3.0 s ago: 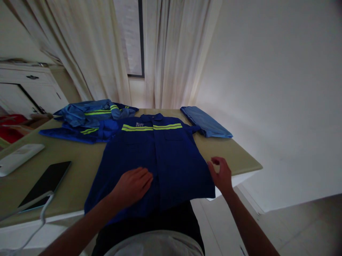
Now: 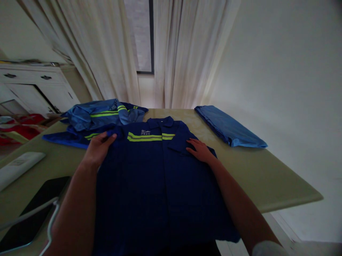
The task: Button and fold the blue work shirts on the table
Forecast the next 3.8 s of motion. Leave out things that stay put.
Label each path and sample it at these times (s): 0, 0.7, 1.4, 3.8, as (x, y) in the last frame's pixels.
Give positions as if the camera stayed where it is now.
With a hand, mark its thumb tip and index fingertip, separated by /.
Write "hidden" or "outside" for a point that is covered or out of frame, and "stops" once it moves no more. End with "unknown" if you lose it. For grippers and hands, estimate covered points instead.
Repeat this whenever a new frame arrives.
left hand: (119, 139)/(118, 138) (119, 157)/(128, 142) (130, 155)/(140, 144) unknown
right hand: (186, 148)/(186, 141) (187, 148)/(186, 141) (134, 131)/(138, 127) (182, 145)/(183, 139)

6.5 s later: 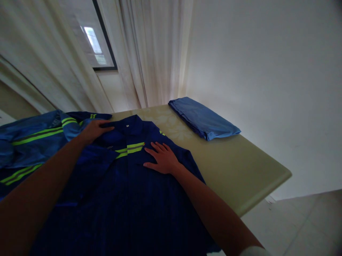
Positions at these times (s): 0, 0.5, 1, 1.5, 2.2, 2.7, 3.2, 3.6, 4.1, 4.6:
dark blue work shirt: (130, 186) (132, 194) (135, 190) (137, 189) (136, 192) stops
left hand: (114, 127)/(113, 127) (105, 152)/(115, 144) (105, 151)/(114, 144) (97, 148)/(104, 145) (86, 149)/(89, 146) (85, 147)/(81, 141) (86, 144)/(85, 144) (72, 150)/(76, 148) (85, 151)/(91, 145) (83, 151)/(88, 151)
right hand: (143, 165)/(145, 149) (144, 162)/(146, 147) (150, 129)/(155, 123) (163, 132)/(159, 133) (154, 133)/(158, 136) stops

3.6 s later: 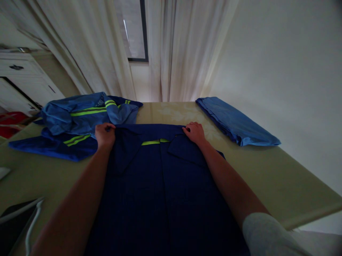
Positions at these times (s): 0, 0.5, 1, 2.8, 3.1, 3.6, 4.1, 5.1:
dark blue work shirt: (161, 179) (161, 180) (160, 179) (162, 189) (163, 204) (164, 152) (161, 154) (154, 189)
left hand: (112, 128)/(115, 127) (122, 132)/(126, 128) (121, 131)/(123, 132) unknown
right hand: (183, 127)/(187, 132) (184, 127)/(187, 132) (184, 126)/(186, 131) (251, 255)/(243, 231) outside (251, 132)/(232, 131) (224, 166)/(227, 154) (212, 160)/(215, 163)

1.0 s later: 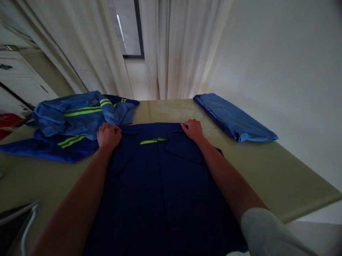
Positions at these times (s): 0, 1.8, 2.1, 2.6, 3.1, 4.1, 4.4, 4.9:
dark blue work shirt: (159, 178) (160, 180) (162, 193) (161, 147) (159, 150) (153, 183) (150, 186) (163, 192)
right hand: (182, 124)/(184, 129) (249, 250)/(241, 226) outside/(252, 255) (248, 128)/(230, 128) (222, 163)/(225, 150) (210, 157)/(214, 160) (200, 157)/(202, 157) (225, 168)/(219, 163)

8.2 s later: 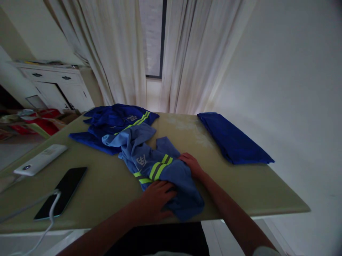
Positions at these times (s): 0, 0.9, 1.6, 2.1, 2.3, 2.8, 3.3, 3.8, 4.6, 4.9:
light blue work shirt: (158, 167) (186, 118) (176, 155) (173, 169) (174, 169) (180, 170) (181, 170) (174, 168) (171, 175) (170, 179)

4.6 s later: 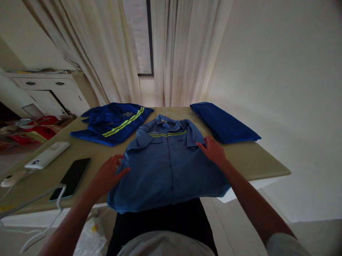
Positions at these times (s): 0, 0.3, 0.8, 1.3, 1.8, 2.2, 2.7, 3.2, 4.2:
left hand: (129, 169)/(126, 160) (139, 143)/(139, 139) (137, 134)/(135, 129) (135, 136)/(133, 132) (131, 138)/(132, 134) (131, 138)/(133, 134) (132, 138)/(133, 135) (132, 138)/(133, 135) (134, 136)/(134, 133)
right hand: (197, 144)/(202, 140) (198, 138)/(198, 133) (189, 128)/(188, 125) (181, 129)/(182, 127) (174, 122)/(175, 116) (170, 119)/(171, 118) (171, 115)/(171, 114) (155, 121)/(158, 116) (163, 136)/(163, 128)

